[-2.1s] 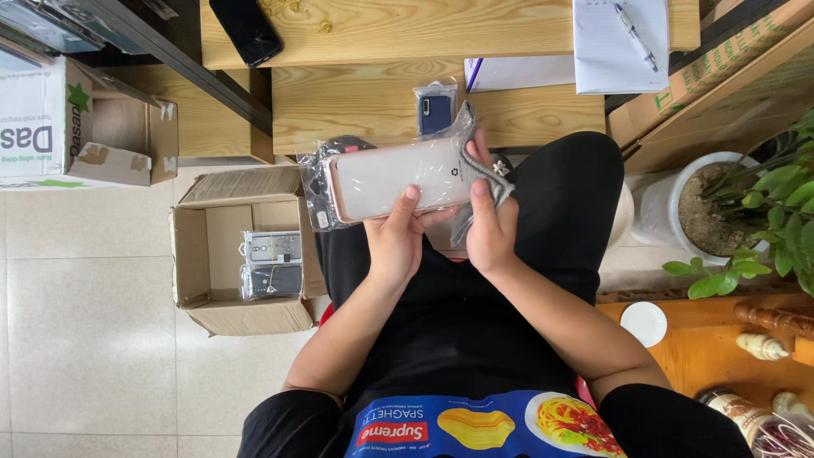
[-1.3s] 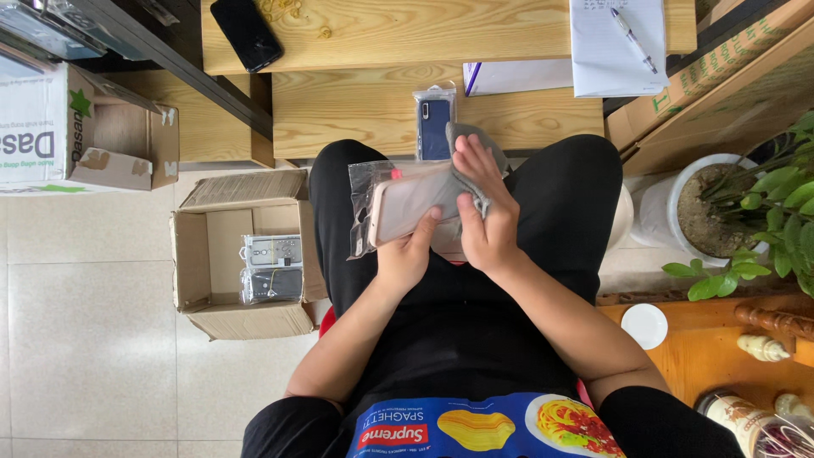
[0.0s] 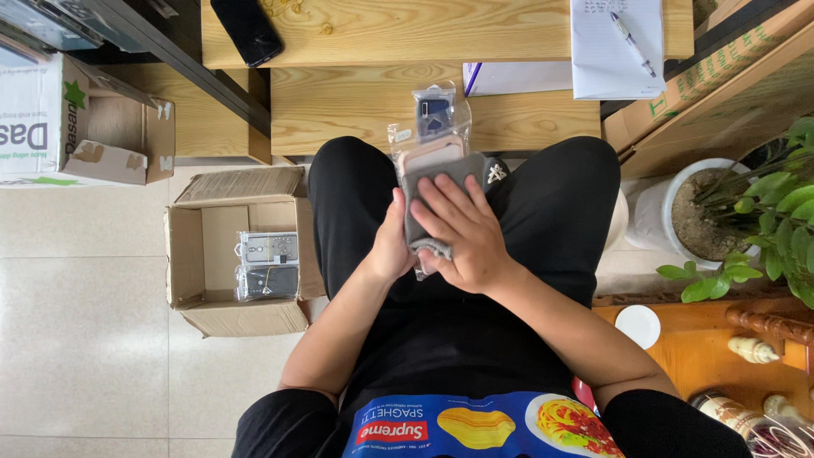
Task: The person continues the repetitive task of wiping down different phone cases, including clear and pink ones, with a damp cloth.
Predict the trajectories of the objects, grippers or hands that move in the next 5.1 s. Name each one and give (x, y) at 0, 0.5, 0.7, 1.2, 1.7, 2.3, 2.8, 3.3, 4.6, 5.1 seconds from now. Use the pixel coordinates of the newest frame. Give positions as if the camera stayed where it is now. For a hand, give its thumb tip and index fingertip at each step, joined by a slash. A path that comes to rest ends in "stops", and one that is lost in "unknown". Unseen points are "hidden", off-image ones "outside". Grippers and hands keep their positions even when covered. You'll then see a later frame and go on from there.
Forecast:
pink phone case in clear plastic sleeve: (435, 197) (445, 231) (413, 212) (388, 179) (444, 246) (403, 181) (442, 188) (447, 226) (424, 207) (363, 168)
gray cleaning cloth: (443, 201) (477, 163) (495, 179) (413, 249) (454, 192) (413, 237) (440, 195) (477, 169) (454, 174) (459, 211)
left hand: (398, 185)/(452, 199) (416, 213)/(468, 212) (349, 191)/(447, 186) (371, 171)/(371, 131) (437, 221)/(455, 186) (370, 181)/(418, 165) (409, 180)/(440, 198) (445, 241)/(451, 192) (417, 186)/(420, 180) (334, 142)/(333, 138)
right hand: (417, 255)/(409, 209) (498, 169)/(473, 146) (518, 178)/(483, 183) (415, 303)/(394, 252) (463, 227)/(445, 169) (400, 299)/(380, 254) (412, 252)/(403, 195) (495, 164)/(463, 130) (453, 201)/(449, 160) (468, 194)/(448, 213)

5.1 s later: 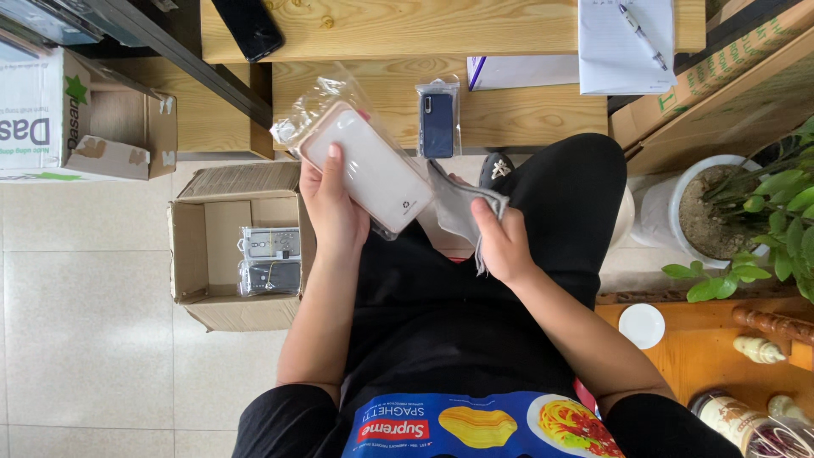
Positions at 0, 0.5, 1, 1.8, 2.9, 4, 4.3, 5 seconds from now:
pink phone case in clear plastic sleeve: (365, 168) (401, 180) (449, 221) (446, 202) (430, 206) (449, 198) (460, 240) (428, 176)
gray cleaning cloth: (463, 211) (458, 212) (485, 174) (450, 189) (448, 223) (446, 202) (463, 170) (519, 156)
left hand: (334, 142)/(334, 137) (381, 169)/(380, 169) (443, 203)/(443, 196) (414, 184)/(450, 170) (429, 188)/(404, 153) (419, 188)/(453, 188) (469, 228)/(473, 185) (455, 202)/(443, 174)
right hand: (471, 194)/(452, 213) (452, 213)/(445, 181) (515, 164)/(489, 133) (419, 233)/(415, 183) (459, 248)/(434, 209) (421, 266)/(408, 212) (466, 181)/(452, 140) (558, 168)/(532, 122)

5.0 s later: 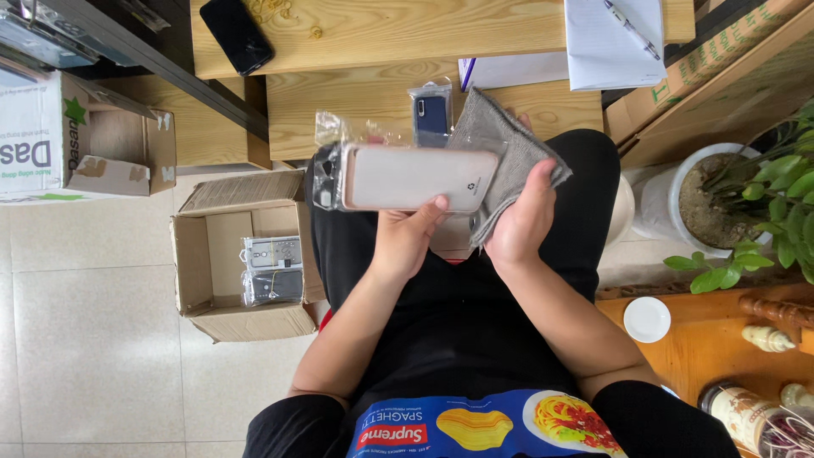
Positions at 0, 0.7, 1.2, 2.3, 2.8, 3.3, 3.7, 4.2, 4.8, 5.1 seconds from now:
pink phone case in clear plastic sleeve: (420, 179) (397, 179) (410, 178) (443, 244) (408, 198) (425, 195) (437, 236) (377, 177) (430, 224) (430, 235)
gray cleaning cloth: (506, 155) (490, 188) (497, 182) (447, 176) (439, 209) (420, 220) (433, 186) (431, 226) (492, 181) (440, 191)
left hand: (448, 203)/(435, 177) (435, 196)/(427, 179) (442, 198)/(436, 180) (411, 237)/(458, 186) (384, 200)/(406, 170) (377, 172)/(432, 148) (448, 246)/(421, 175) (342, 154)/(350, 124) (425, 226)/(427, 167) (439, 240)/(445, 208)
right hand: (544, 166)/(518, 121) (486, 205)/(483, 154) (472, 181)/(472, 163) (450, 202)/(433, 143) (445, 282)/(416, 218) (414, 285)/(389, 224) (465, 234)/(430, 169) (436, 261)/(423, 217) (513, 207)/(484, 154) (426, 271)/(395, 206)

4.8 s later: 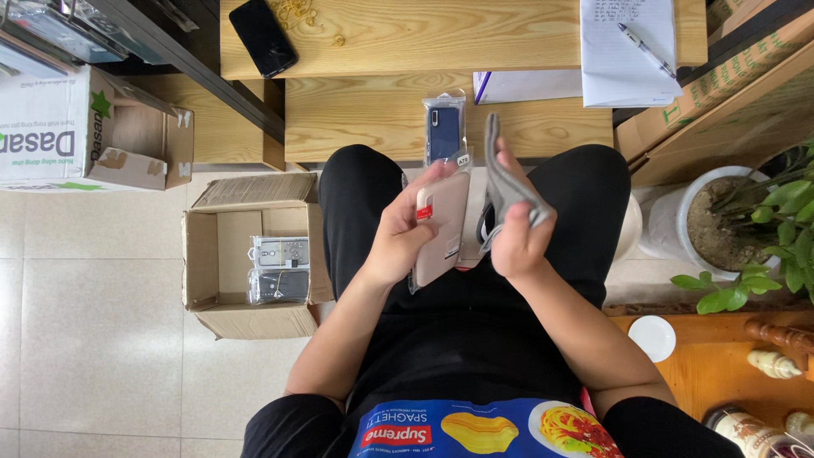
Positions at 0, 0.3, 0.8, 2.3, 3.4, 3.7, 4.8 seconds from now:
pink phone case in clear plastic sleeve: (441, 228) (440, 240) (442, 239) hidden (417, 143) (436, 79) (431, 32)
gray cleaning cloth: (506, 187) (455, 194) (461, 188) (448, 201) (468, 202) (484, 137) (496, 54)
left hand: (436, 229)/(442, 172) (448, 244)/(456, 213) (442, 242)/(440, 176) (390, 180)/(437, 147) (322, 115)/(343, 84) (384, 93)/(381, 75) (428, 91)/(437, 41)
right hand: (526, 213)/(499, 161) (438, 271)/(411, 207) (467, 243)/(444, 193) (414, 265)/(405, 221) (475, 152)/(463, 165) (486, 88)/(482, 107) (511, 75)/(526, 64)

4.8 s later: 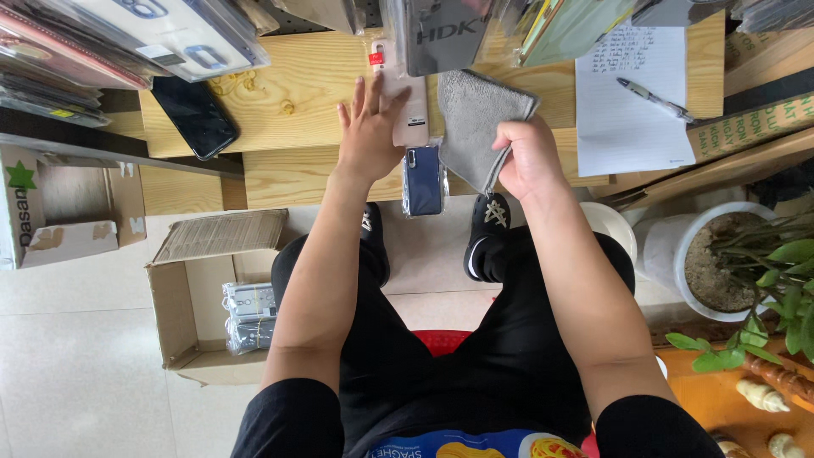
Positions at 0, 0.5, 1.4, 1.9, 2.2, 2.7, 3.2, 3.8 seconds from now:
pink phone case in clear plastic sleeve: (401, 89) (401, 107) stops
gray cleaning cloth: (478, 125) (450, 137) (509, 118) (514, 121) (520, 118) (527, 113) (524, 110) (458, 153)
navy phone case in clear plastic bag: (424, 179) (424, 179) (425, 172) (425, 175) (453, 190) (468, 185) (471, 166) (437, 178)
left hand: (401, 154)/(408, 96) (427, 129)/(416, 116) (450, 205)/(407, 179) (436, 213)/(403, 175) (458, 213)/(454, 204) (468, 237)/(461, 178) (472, 225)/(466, 143) (405, 188)/(432, 146)
right hand: (497, 150)/(514, 139) (471, 127)/(469, 120) (554, 83)/(545, 92) (538, 89)/(521, 108) (549, 81)/(535, 99) (548, 78)/(552, 120) (493, 152)/(501, 115) (422, 227)/(412, 178)

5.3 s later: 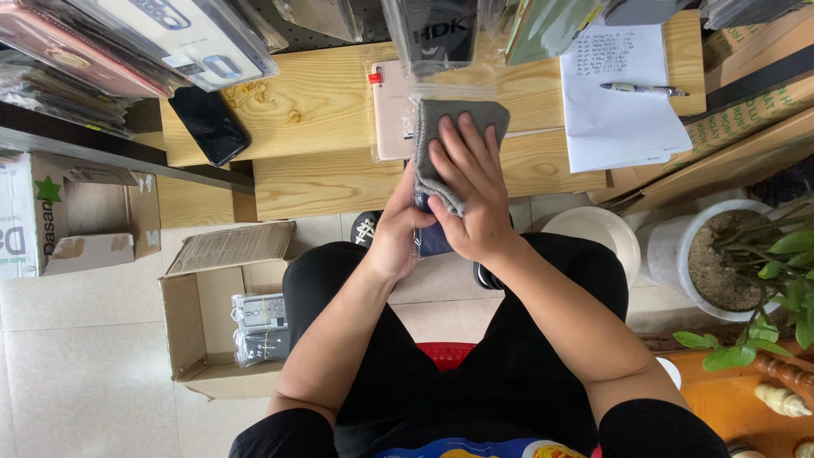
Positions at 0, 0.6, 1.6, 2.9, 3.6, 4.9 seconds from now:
gray cleaning cloth: (458, 146) (401, 217) (456, 144) (445, 161) (433, 163) (441, 167)
navy phone case in clear plastic bag: (432, 204) (372, 141) (430, 207) (423, 228) (431, 232) (430, 236)
left hand: (428, 219)/(421, 151) (356, 173)/(344, 122) (442, 213)/(437, 149) (437, 200)/(439, 193) (436, 198)/(448, 197) (435, 209)/(443, 188)
right hand: (427, 199)/(431, 147) (401, 273)/(378, 245) (431, 202)/(424, 147) (442, 209)/(418, 174) (429, 218)/(402, 191) (427, 219)/(407, 175)

